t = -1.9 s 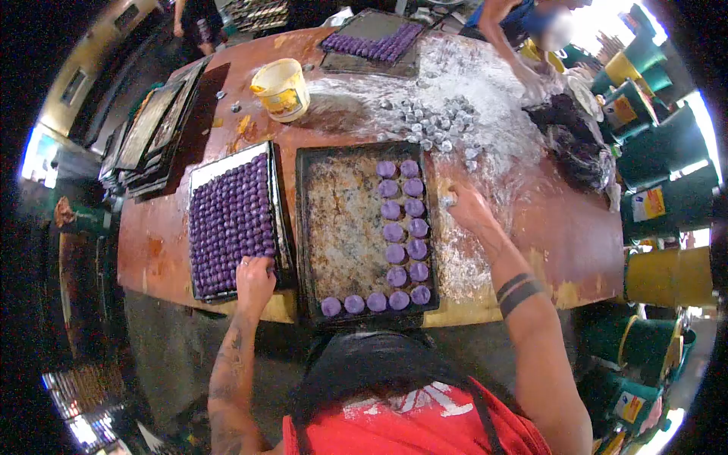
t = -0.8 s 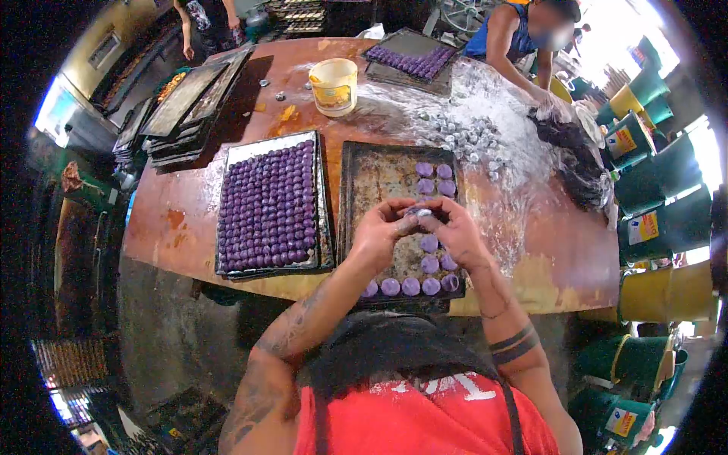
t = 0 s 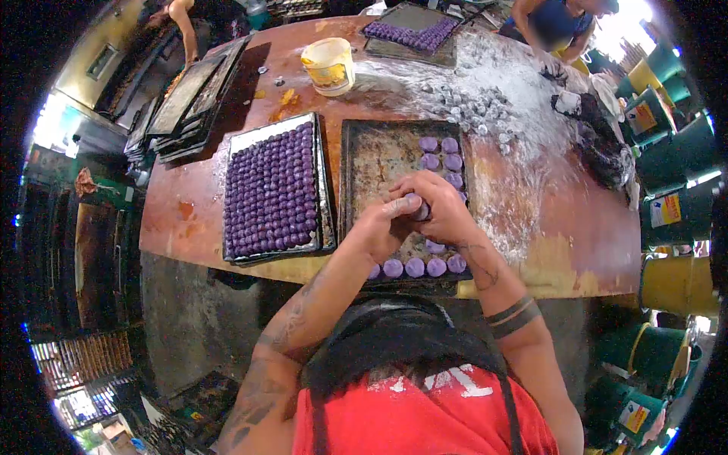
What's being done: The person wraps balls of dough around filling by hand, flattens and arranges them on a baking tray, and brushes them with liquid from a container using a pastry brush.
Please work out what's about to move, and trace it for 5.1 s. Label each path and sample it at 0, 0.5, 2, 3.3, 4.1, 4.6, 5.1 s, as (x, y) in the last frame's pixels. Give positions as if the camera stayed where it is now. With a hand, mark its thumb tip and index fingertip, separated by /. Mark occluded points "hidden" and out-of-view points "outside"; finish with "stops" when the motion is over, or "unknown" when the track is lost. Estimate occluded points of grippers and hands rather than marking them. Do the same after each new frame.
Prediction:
purple dough ball: (417, 208) (420, 229) (411, 243) stops
purple dough ball: hidden hidden hidden (396, 191) (426, 195) (413, 222) (408, 223)
left hand: (415, 199)/(419, 189) (408, 236)/(401, 212) (325, 258)/(319, 251) (391, 187)/(391, 180) (424, 202)/(426, 192) (378, 222)/(361, 193) (308, 218)/(309, 214)
right hand: (406, 219)/(400, 195) (422, 229)/(424, 220) (484, 134)/(484, 124) (400, 193)/(401, 183) (406, 208)/(416, 186) (415, 225)/(416, 208) (500, 196)/(504, 187)

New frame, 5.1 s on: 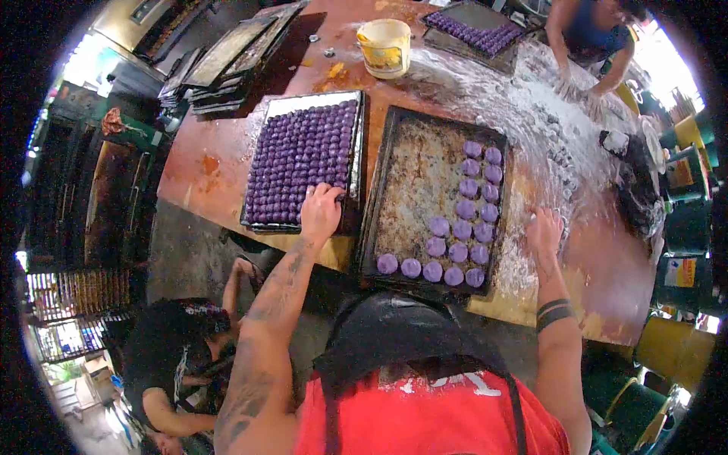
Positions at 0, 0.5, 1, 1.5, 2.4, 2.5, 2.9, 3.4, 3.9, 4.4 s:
purple dough ball: (338, 195) (421, 202) (445, 193) (447, 195) (440, 203) stops
purple dough ball: hidden hidden hidden hidden hidden hidden (340, 181) (423, 198) (455, 182) (455, 210)
floured filling piece: hidden (426, 201) (449, 190) hidden hidden hidden hidden hidden hidden hidden
floured filling piece: hidden hidden hidden hidden hidden hidden (544, 214) (426, 197) hidden hidden
left hand: (336, 199)/(337, 195) (416, 211)/(421, 197) (436, 191)/(437, 187) (457, 200)/(459, 186) (396, 210)/(398, 187) (400, 219)/(404, 202) (341, 185)/(344, 180) (426, 197)/(430, 185) (442, 189)/(444, 181) (462, 211)/(465, 200)
right hand: (532, 219)/(538, 210) (433, 212)/(430, 193) (446, 193)/(444, 188) (433, 206)/(435, 178) (433, 218)/(440, 196) (431, 226)/(440, 201) (542, 214)/(546, 205) (435, 209)/(431, 190) (460, 185)/(462, 178) (447, 216)/(449, 198)

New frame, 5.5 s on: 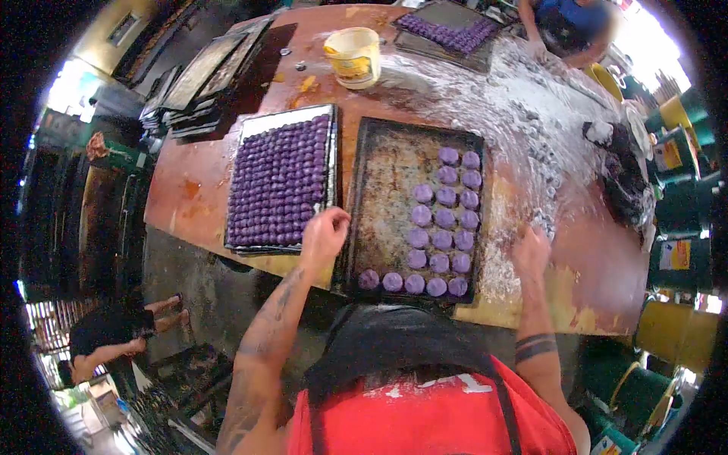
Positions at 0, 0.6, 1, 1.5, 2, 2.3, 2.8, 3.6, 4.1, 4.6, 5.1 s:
purple dough ball: hidden (315, 190) (382, 221) (408, 215) (424, 230) (447, 220) (428, 171) (421, 177) stops
purple dough ball: hidden hidden hidden hidden hidden hidden hidden (318, 180) (391, 214) (416, 203) (441, 216)
floured filling piece: hidden (455, 217) (392, 208) (421, 198) hidden hidden hidden hidden hidden hidden hidden
floured filling piece: hidden hidden hidden hidden hidden hidden hidden (546, 218) (392, 208) hidden hidden
left hand: (344, 224)/(344, 216) (321, 192)/(321, 183) (390, 211)/(394, 198) (408, 198)/(410, 193) (431, 220)/(430, 205) (436, 222)/(438, 221) (386, 223)/(384, 188) (316, 187)/(319, 180) (397, 211)/(400, 199) (411, 208)/(407, 197) (437, 211)/(444, 204)
right hand: (522, 242)/(521, 228) (454, 217)/(455, 207) (406, 216)/(400, 200) (421, 209)/(423, 190) (419, 232)/(418, 206) (427, 219)/(437, 205) (433, 177)/(435, 164) (537, 222)/(541, 213) (406, 227)/(397, 205) (424, 202)/(429, 191) (423, 227)/(428, 201)

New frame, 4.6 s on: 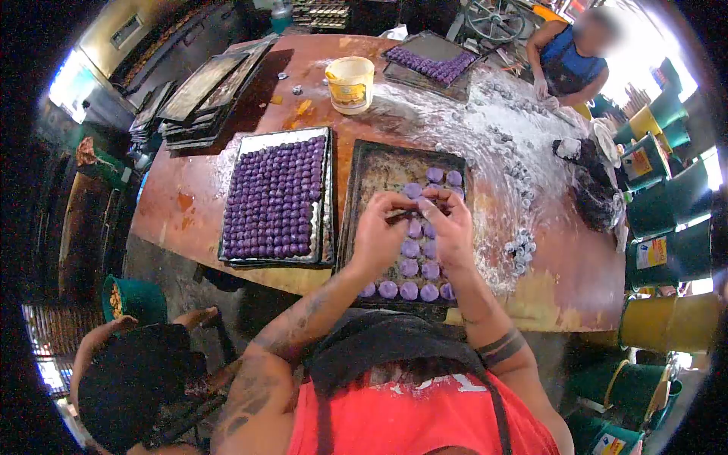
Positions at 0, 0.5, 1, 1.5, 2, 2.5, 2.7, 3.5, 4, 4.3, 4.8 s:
purple dough ball: (417, 206) (437, 218) (416, 184) (413, 173) stops
purple dough ball: hidden hidden hidden hidden (387, 204) (414, 219) (416, 211) (406, 220) (391, 266) stops
floured filling piece: hidden hidden hidden hidden (488, 222) (416, 219) hidden hidden hidden hidden hidden
left hand: (412, 211)/(408, 201) (434, 214)/(438, 209) (411, 215)/(389, 191) (355, 207)/(356, 203) (392, 201)/(391, 197) (410, 221)/(409, 209) (410, 213)/(408, 202) (396, 222)/(397, 218) (356, 247)/(349, 226) (361, 251)/(360, 240) (315, 189)/(319, 185)
right hand: (423, 206)/(427, 197) (421, 230)/(426, 206) (417, 182)/(416, 179) (429, 179)/(428, 161) (482, 227)/(485, 217) (419, 227)/(419, 213) (416, 215)/(417, 205) (393, 241)/(403, 222) (398, 271)/(399, 253) (453, 244)/(453, 233) (530, 268)/(528, 267)

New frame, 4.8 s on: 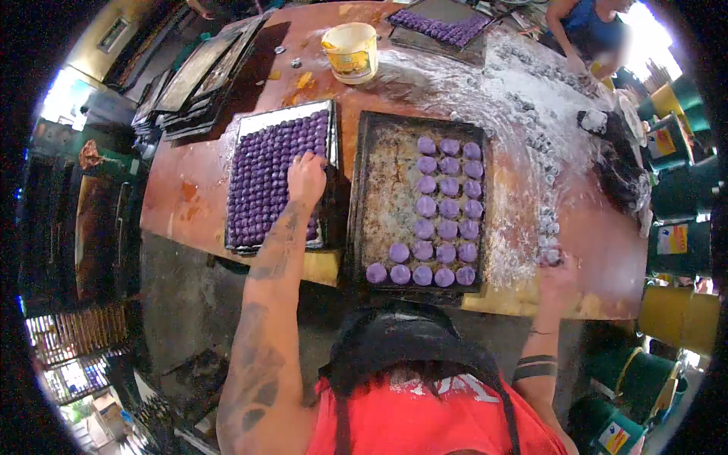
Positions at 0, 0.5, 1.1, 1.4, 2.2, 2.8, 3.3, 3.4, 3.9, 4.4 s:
purple dough ball: (318, 160) (395, 202) (405, 190) (397, 189) (373, 250) stops
purple dough ball: hidden hidden hidden hidden hidden hidden (342, 159) (374, 179) (399, 211) (408, 200)
floured filling piece: (552, 257) (404, 211) hidden hidden hidden hidden hidden hidden hidden hidden
left hand: (319, 168)/(323, 163) (392, 207)/(390, 190) (399, 191)/(398, 181) (392, 183)/(396, 171) (353, 236)/(351, 216) (336, 217)/(338, 210) (343, 158)/(339, 155) (377, 180)/(375, 176) (395, 209)/(394, 200) (403, 195)/(403, 182)
right hand: (553, 252)/(550, 251) (408, 213)/(404, 195) (412, 190)/(412, 177) (409, 211)/(400, 188) (379, 250)/(377, 238) (530, 223)/(528, 213) (492, 245)/(491, 244) (456, 228)/(457, 223) (404, 220)/(406, 202) (414, 212)/(414, 190)

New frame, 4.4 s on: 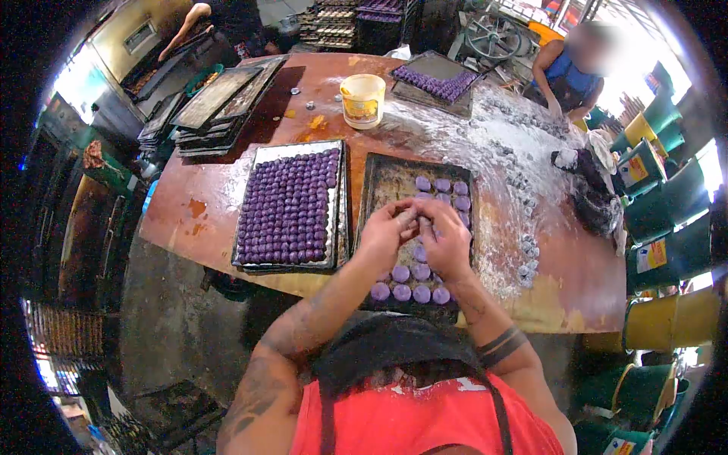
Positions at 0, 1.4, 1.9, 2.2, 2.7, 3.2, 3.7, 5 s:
purple dough ball: (416, 216) (402, 253) stops
purple dough ball: hidden hidden (347, 180) (387, 227) (408, 206) (403, 199) (392, 220) (381, 252)
floured filling piece: hidden hidden (481, 257) (391, 218) (412, 204) hidden hidden hidden
left hand: (414, 209)/(412, 202) (369, 226)/(368, 222) (351, 186)/(349, 184) (390, 229)/(389, 217) (399, 209)/(400, 199) (399, 199)/(400, 191) (387, 227)/(384, 216) (338, 174)/(338, 171)
right hand: (424, 221)/(424, 203) (497, 233)/(501, 225) (484, 256)/(483, 250) (398, 226)/(398, 214) (408, 210)/(410, 198) (406, 212)/(406, 189) (397, 228)/(399, 213) (490, 264)/(487, 265)

